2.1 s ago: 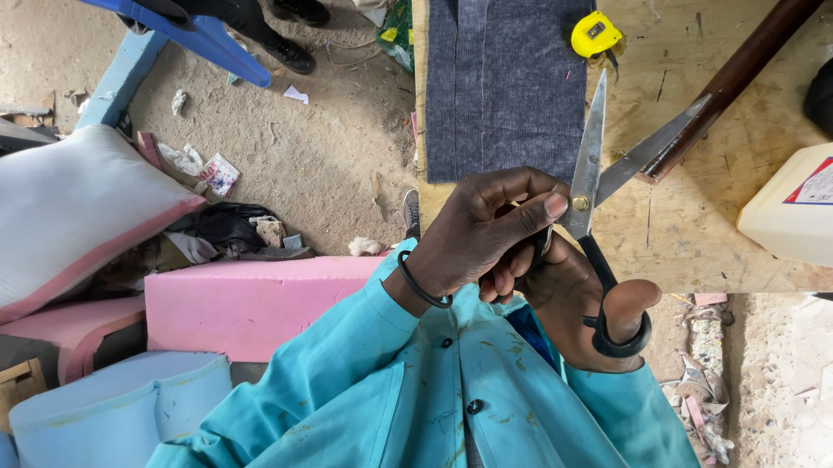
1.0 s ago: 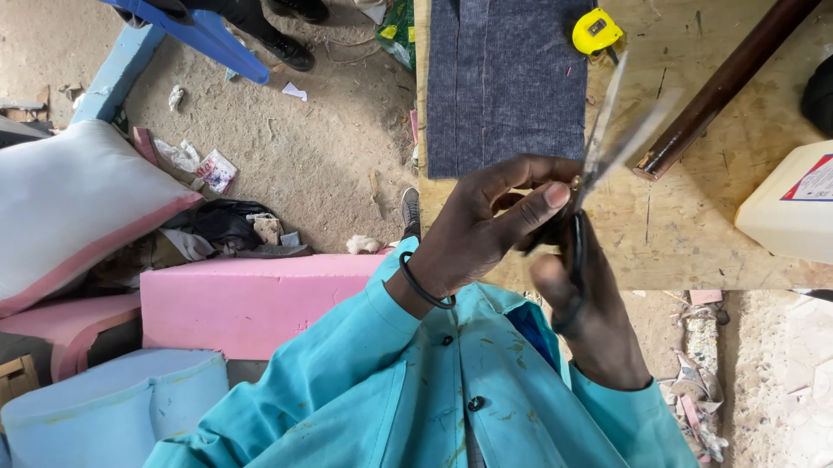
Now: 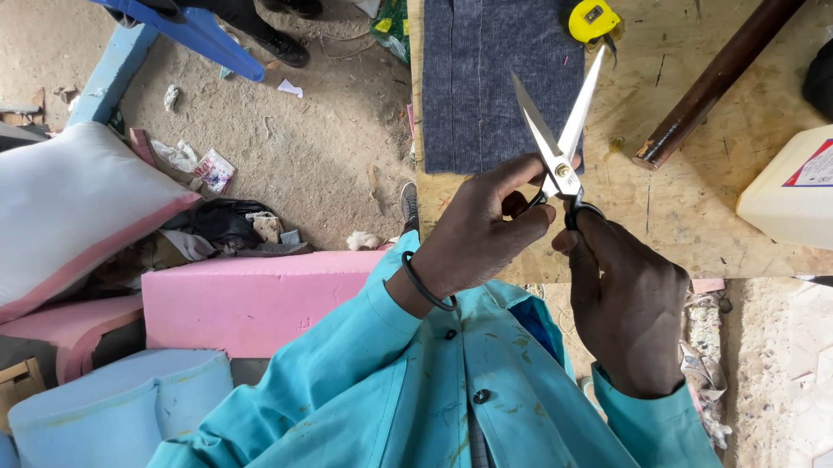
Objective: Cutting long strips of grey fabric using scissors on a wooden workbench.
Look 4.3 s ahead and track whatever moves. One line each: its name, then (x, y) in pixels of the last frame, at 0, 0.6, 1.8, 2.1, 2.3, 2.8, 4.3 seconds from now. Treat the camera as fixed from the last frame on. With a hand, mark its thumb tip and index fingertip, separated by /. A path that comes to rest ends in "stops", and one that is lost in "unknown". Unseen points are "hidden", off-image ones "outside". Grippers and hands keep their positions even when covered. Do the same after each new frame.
black-handled metal scissors: (562, 170) (555, 168) (563, 181) (572, 180) (573, 167) (584, 184) (577, 180)
left hand: (553, 205)/(575, 162) (548, 199)/(573, 156) (549, 219)/(574, 185) (560, 214)/(588, 176) (557, 200)/(587, 167) (542, 204)/(601, 155) (572, 224)/(604, 184)
right hand: (572, 230)/(565, 217) (546, 248)/(542, 261) (585, 235)/(569, 210) (590, 221)/(594, 204) (610, 213)/(605, 206) (593, 198)/(593, 194) (646, 208)/(652, 213)

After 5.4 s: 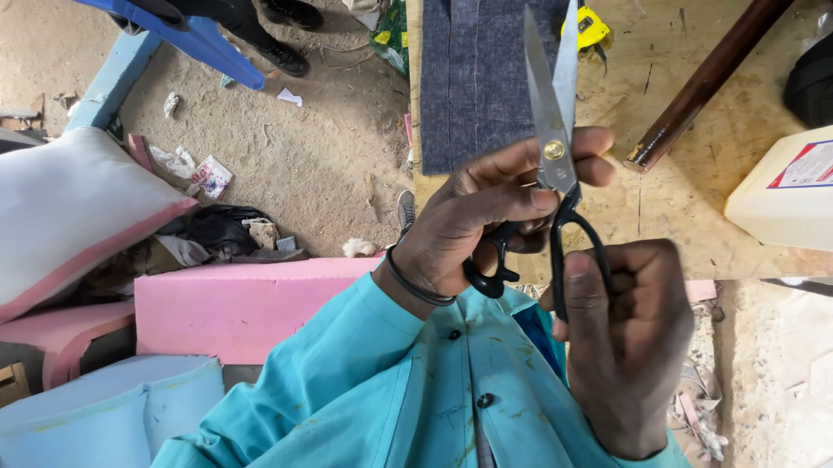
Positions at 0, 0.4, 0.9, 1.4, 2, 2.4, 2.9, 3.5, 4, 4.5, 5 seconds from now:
black-handled metal scissors: (554, 152) (550, 170) (551, 142) (506, 143) (518, 209) (510, 225) (520, 231) (513, 223) (517, 230) (534, 216) (529, 221)
long grey denim strip: (435, 86) (435, 86) (435, 86) (435, 86) (435, 74) (427, 80) (425, 115) stops
long grey denim strip: (462, 83) (462, 83) (462, 83) (462, 83) (462, 83) (462, 83) (464, 18) (460, 66) (460, 101) (462, 109) (462, 114)
left hand: (555, 199)/(601, 138) (541, 215)/(585, 165) (551, 187)/(581, 135) (528, 158)/(521, 135) (481, 181)/(486, 153) (445, 175)/(444, 162) (464, 158)/(465, 157) (477, 198)/(470, 212) (488, 178)/(484, 190) (492, 175)/(476, 184) (492, 179)/(485, 183)
right hand: (579, 260)/(591, 269) (610, 251)/(615, 255) (557, 229)/(544, 240) (489, 214)/(496, 189) (492, 248)/(497, 237) (498, 254)/(500, 258) (506, 250)/(509, 275) (507, 234)/(504, 262) (509, 244)/(514, 264) (518, 237)/(519, 255) (527, 233)/(517, 259)

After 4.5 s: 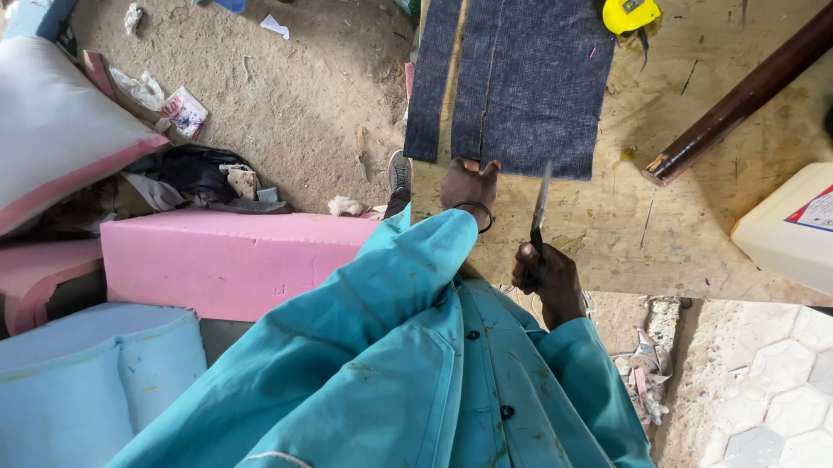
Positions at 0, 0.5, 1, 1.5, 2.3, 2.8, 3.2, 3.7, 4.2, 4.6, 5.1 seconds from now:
black-handled metal scissors: (538, 221) (531, 226) (517, 221) (515, 201) (517, 186) (517, 172) (518, 159) (522, 140) (522, 125) (521, 119) (523, 98)
left hand: (496, 164)/(478, 170) (495, 165)/(487, 167) (505, 169)/(499, 165) (504, 170)/(499, 168) (504, 172)/(497, 169) (502, 174)/(483, 164) (495, 172)/(493, 170) (494, 174)/(493, 177) (502, 106)/(493, 119) (507, 102)/(485, 119) (503, 102)/(476, 117)
right hand: (517, 243)/(515, 259) (528, 241)/(512, 263) (520, 232)/(505, 261) (515, 212)/(504, 242) (508, 202)/(507, 229) (509, 186)/(506, 214) (511, 170)/(508, 200) (514, 151)/(510, 182) (527, 133)/(503, 178) (513, 129)/(510, 162) (513, 110)/(509, 143)

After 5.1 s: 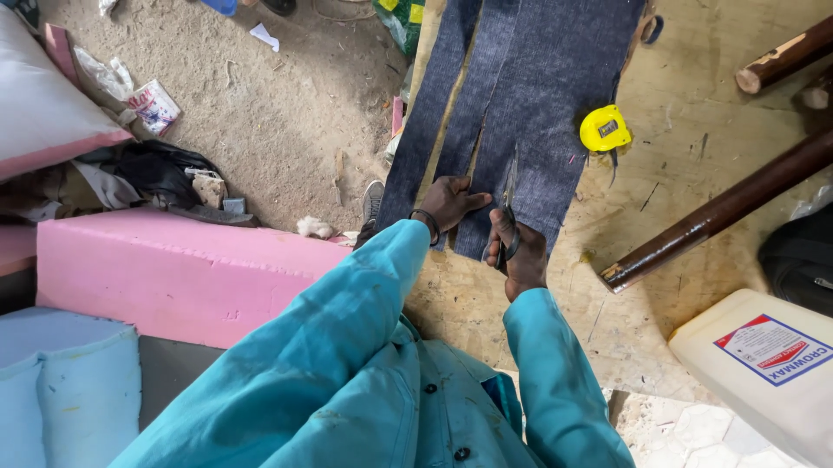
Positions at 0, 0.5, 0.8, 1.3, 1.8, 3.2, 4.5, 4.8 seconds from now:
black-handled metal scissors: (506, 198) (512, 181) (514, 170) (516, 156) (523, 132) (541, 77) (553, 64) (551, 68)
left hand: (487, 189)/(459, 200) (487, 192)/(461, 201) (487, 195)/(461, 202) (490, 195)/(462, 201) (489, 195)/(461, 199) (485, 201)/(464, 201) (549, 52)/(514, 61) (560, 23)/(523, 30)
right hand: (495, 208)/(488, 235) (504, 191)/(496, 222) (511, 181)/(489, 215) (504, 168)/(493, 200) (515, 143)/(505, 178) (538, 80)/(516, 126) (568, 65)/(528, 114) (561, 73)/(525, 120)

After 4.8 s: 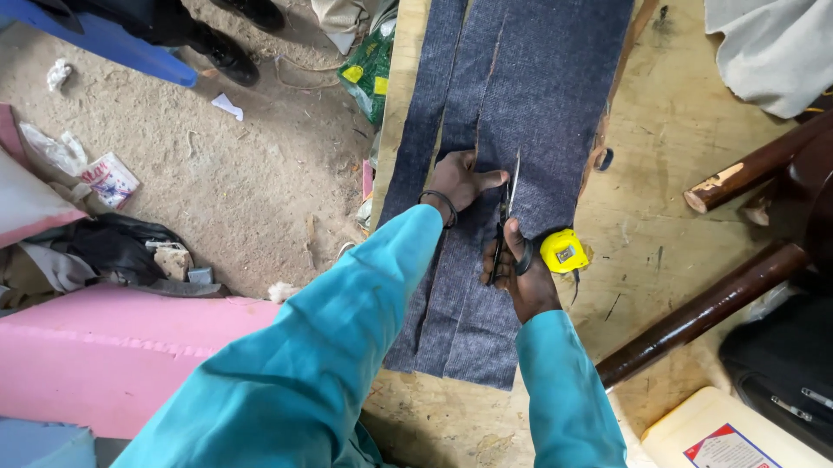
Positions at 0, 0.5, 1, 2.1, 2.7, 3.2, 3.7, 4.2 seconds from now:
black-handled metal scissors: (506, 208) (505, 205) (502, 207) (512, 160) (508, 162) (516, 137) (524, 102) (521, 106)
wide grey denim piece: (540, 162) (540, 162) (540, 162) (541, 164) (534, 156) (539, 123) stops
left hand: (512, 170)/(476, 177) (498, 173)/(488, 157) (496, 172)/(489, 157) (499, 145)/(486, 149) (496, 144)/(479, 158) (499, 141)/(486, 145) (498, 140)/(484, 141) (498, 139)/(487, 138)
right hand: (515, 218)/(485, 253) (507, 214)/(486, 248) (494, 217)/(483, 245) (515, 167)/(489, 209) (504, 168)/(491, 204) (506, 144)/(501, 180) (529, 97)/(502, 153) (513, 112)/(507, 152)

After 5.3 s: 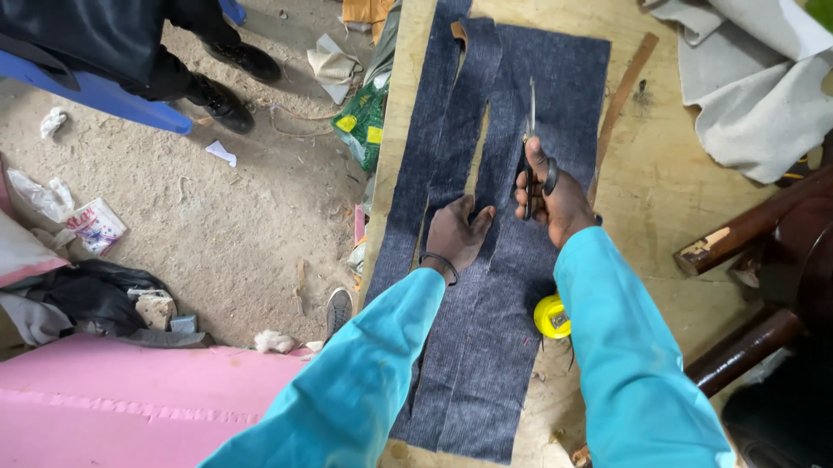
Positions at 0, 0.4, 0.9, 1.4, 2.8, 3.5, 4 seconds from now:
black-handled metal scissors: (530, 133) (527, 137) (536, 117) (542, 84) (567, 46) (616, 132) (509, 439)
long grey denim strip: hidden hidden hidden hidden hidden (491, 192) (467, 237)
left hand: (489, 208)/(471, 222) (488, 209)/(472, 222) (487, 212)/(470, 225) (484, 210)/(469, 228) (487, 210)/(473, 227) (493, 210)/(463, 225) (525, 140)/(504, 91)
right hand: (531, 135)/(515, 183) (520, 144)/(515, 181) (526, 120)/(527, 160) (539, 89)/(522, 143) (565, 49)/(546, 102) (593, 137)/(566, 196) (476, 462)/outside

